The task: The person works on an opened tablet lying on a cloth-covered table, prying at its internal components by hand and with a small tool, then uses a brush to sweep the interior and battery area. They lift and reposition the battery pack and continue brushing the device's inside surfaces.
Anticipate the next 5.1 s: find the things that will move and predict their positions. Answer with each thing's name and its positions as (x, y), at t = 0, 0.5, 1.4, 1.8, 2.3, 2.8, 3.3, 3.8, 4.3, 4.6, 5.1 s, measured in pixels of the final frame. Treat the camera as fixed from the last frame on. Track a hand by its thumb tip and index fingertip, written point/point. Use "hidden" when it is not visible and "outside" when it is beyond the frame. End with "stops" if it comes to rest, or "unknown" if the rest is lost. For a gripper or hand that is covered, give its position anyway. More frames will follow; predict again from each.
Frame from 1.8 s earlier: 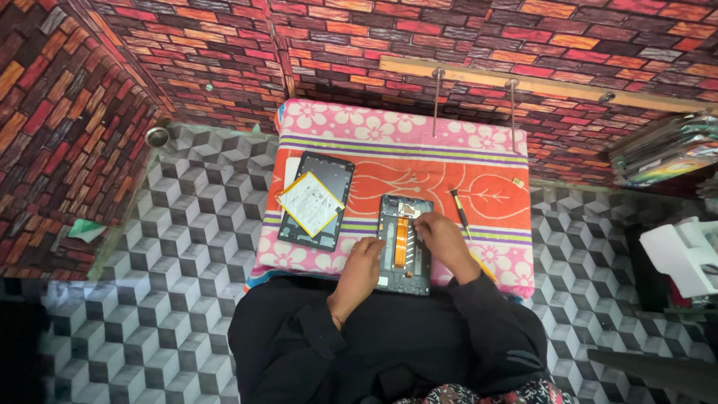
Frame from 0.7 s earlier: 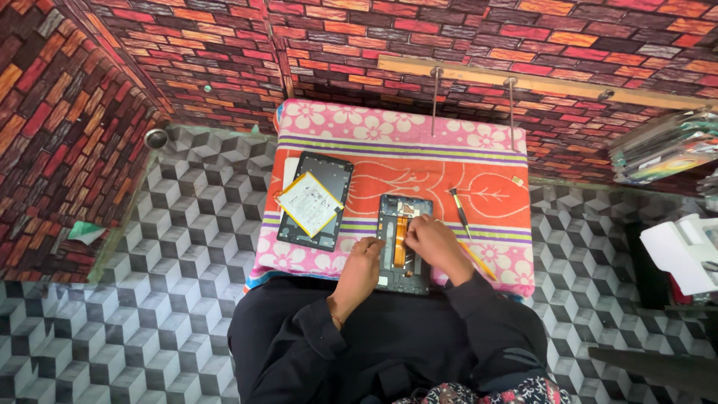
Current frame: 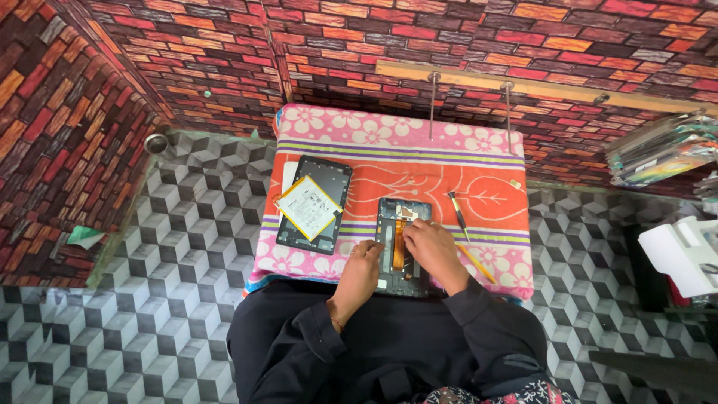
left hand: (375, 261)/(382, 244) (379, 256)/(386, 241) (388, 248)/(394, 251) (386, 247)/(393, 248) (383, 243)/(390, 246) (383, 243)/(389, 245) (390, 244)/(392, 249) (390, 262)/(388, 259) (389, 264)/(388, 262) (388, 266)/(387, 263) (385, 268)/(384, 266)
right hand: (404, 236)/(406, 234) (400, 240)/(404, 237) (396, 253)/(396, 247) (394, 256)/(394, 249) (392, 255)/(394, 249) (392, 254)/(394, 249) (432, 219)/(434, 218) (421, 215)/(420, 217) (423, 217)/(423, 218) (421, 217)/(422, 217) (418, 215)/(420, 212)

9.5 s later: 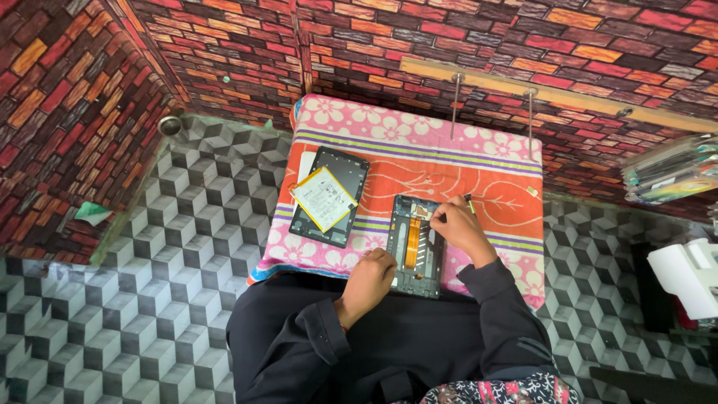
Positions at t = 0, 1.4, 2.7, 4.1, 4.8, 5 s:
left hand: (391, 269)/(393, 266) (426, 256)/(433, 246) (408, 243)/(415, 247) (410, 281)/(412, 276) (405, 285)/(403, 284) (405, 285)/(404, 284)
right hand: (425, 217)/(431, 215) (433, 250)/(437, 244) (419, 255)/(426, 245) (437, 214)/(433, 197) stops

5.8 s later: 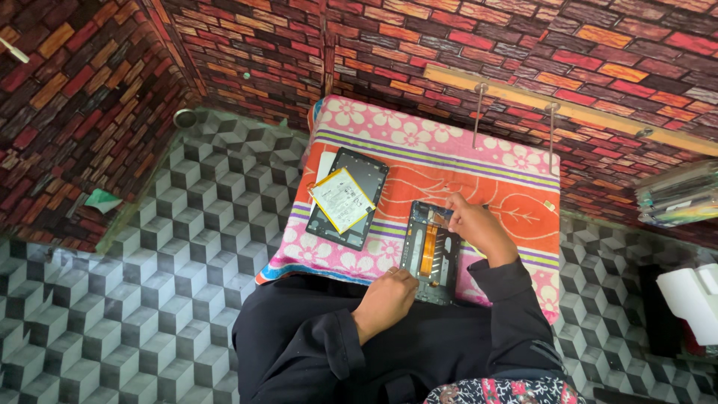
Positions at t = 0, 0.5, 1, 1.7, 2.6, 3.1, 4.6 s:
small black and yellow screwdriver: (486, 208) (486, 208) (486, 208) (486, 208) hidden hidden (470, 210)
left hand: (414, 292)/(412, 291) (413, 292)/(412, 291) (413, 292)/(412, 290) (412, 291)/(413, 288) (412, 291)/(413, 288) (411, 290)/(413, 287) (415, 287)/(415, 260)
right hand: (450, 223)/(448, 205) (452, 222)/(448, 205) (451, 223)/(449, 205) (448, 222)/(448, 204) (440, 222)/(443, 209) (441, 222)/(443, 211) (448, 214)/(471, 188)

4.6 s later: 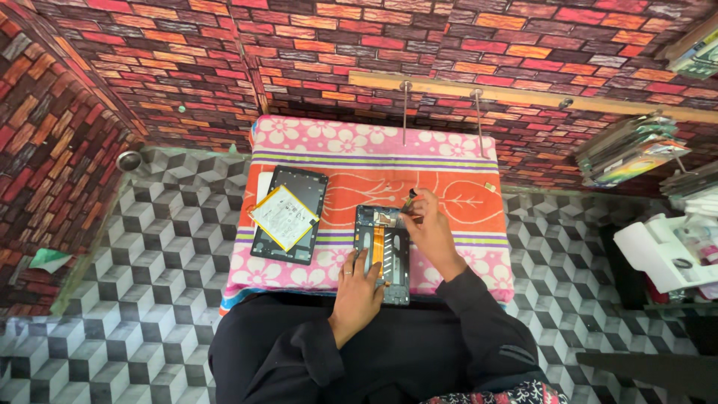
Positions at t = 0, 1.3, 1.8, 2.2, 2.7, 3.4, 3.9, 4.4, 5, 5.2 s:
left hand: (382, 288)/(378, 262) (381, 290)/(378, 263) (382, 289)/(378, 263) (383, 288)/(378, 262) (382, 289)/(378, 263) (382, 288)/(378, 262) (382, 289)/(379, 261) (390, 299)/(378, 261) (391, 308)/(379, 262) (391, 308)/(379, 262)
right hand: (399, 212)/(415, 183) (394, 215)/(408, 190) (399, 211)/(415, 195) (400, 214)/(409, 197) (394, 219)/(410, 203) (397, 216)/(410, 192) (398, 213)/(418, 195) stops

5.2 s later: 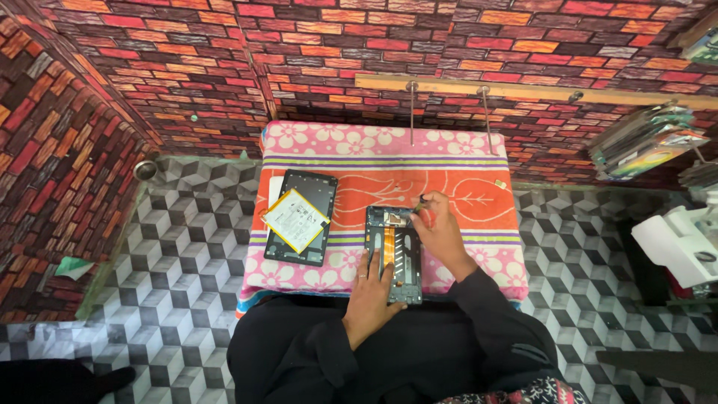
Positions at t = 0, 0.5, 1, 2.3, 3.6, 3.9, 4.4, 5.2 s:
left hand: (404, 308)/(390, 263) (402, 308)/(389, 262) (402, 307)/(390, 263) (404, 306)/(392, 263) (405, 304)/(390, 258) (404, 302)/(389, 257) (404, 303)/(389, 258) (406, 281)/(388, 251)

